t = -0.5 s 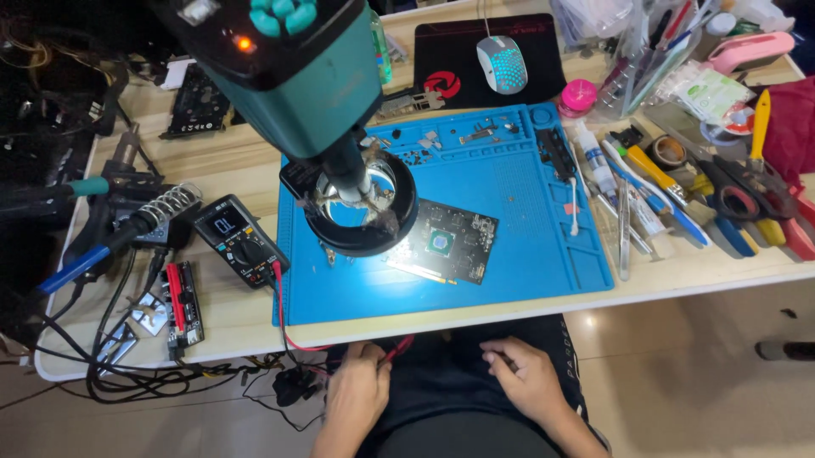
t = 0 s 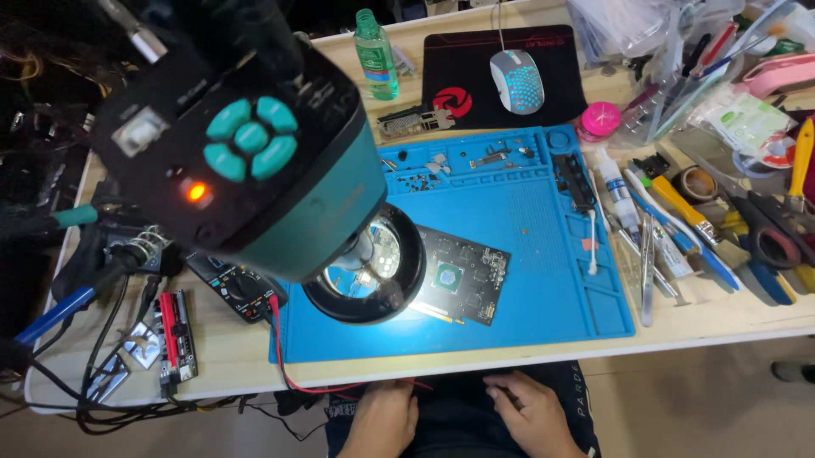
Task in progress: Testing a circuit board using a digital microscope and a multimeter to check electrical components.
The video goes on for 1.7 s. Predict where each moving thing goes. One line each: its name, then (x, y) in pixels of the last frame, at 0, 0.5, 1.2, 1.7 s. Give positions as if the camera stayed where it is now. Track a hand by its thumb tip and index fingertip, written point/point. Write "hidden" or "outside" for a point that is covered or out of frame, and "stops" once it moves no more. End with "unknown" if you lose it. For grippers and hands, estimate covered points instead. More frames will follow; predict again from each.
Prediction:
left hand: (414, 400)/(413, 380) (417, 420)/(420, 404) (334, 324)/(334, 309) (218, 421)/(218, 410)
right hand: (493, 391)/(486, 382) (491, 401)/(485, 389) (505, 418)/(493, 409) (592, 375)/(581, 366)

